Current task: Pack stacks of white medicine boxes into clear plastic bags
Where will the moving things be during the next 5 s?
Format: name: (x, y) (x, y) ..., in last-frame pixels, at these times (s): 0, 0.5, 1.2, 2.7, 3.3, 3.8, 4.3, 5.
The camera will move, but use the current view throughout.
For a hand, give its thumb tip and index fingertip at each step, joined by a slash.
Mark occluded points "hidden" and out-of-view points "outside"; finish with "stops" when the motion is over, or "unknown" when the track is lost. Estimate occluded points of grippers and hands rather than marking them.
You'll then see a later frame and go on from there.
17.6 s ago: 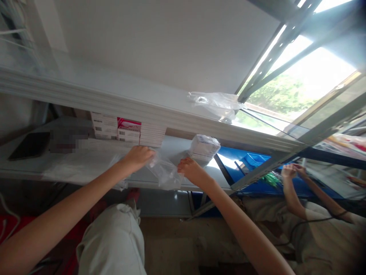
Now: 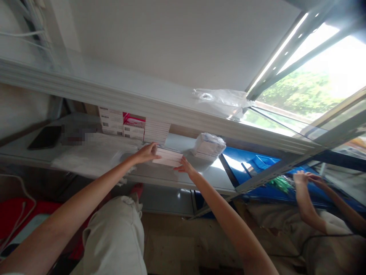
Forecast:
left hand: (160, 158)/(159, 146) (159, 158)/(160, 144) (158, 154)/(154, 142) (153, 158)/(151, 159) (152, 154)/(150, 159) (149, 155)/(147, 160) (153, 170)/(157, 170) (151, 153)/(156, 148)
right hand: (179, 160)/(178, 156) (180, 157)/(180, 157) (181, 156)/(185, 151) (180, 161)/(181, 161) (183, 158)/(183, 159) (183, 156)/(183, 159) (178, 163)/(176, 160) (168, 167)/(168, 151)

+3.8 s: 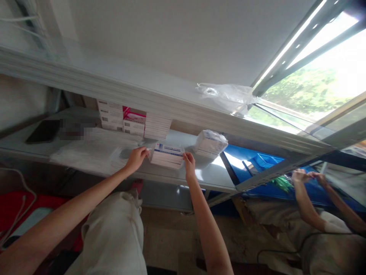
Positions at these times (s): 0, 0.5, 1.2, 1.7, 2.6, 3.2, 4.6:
stack of white medicine boxes with blue stripe: (168, 156) (166, 159) (163, 156) (163, 155) (161, 162) (163, 157) (167, 157)
left hand: (149, 151)/(147, 157) (153, 166)/(158, 166) (151, 149)/(156, 144) (149, 143)/(153, 140) unknown
right hand: (184, 153)/(184, 156) (179, 160)/(177, 157) (168, 164)/(169, 147) (167, 166)/(165, 149) (168, 171)/(162, 158) (167, 166)/(164, 150) (183, 156)/(182, 159)

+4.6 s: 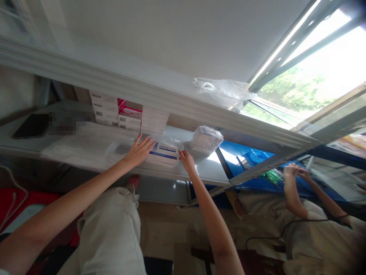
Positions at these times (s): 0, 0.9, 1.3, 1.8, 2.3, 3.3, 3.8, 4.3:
stack of white medicine boxes with blue stripe: (164, 152) (162, 154) (162, 153) (161, 152) (160, 153) (167, 145) (163, 145) (161, 145)
left hand: (148, 148)/(157, 142) (150, 165)/(156, 167) (157, 157)/(162, 148) (155, 160)/(162, 144) (154, 160)/(163, 144) (147, 152)/(146, 156) (144, 154)/(145, 160) unknown
right hand: (179, 151)/(178, 155) (172, 166)/(167, 164) (159, 159)/(159, 144) (159, 163)/(162, 142) (162, 164)/(161, 144) (166, 152)/(170, 136) (163, 152)/(165, 135) (163, 153)/(159, 138)

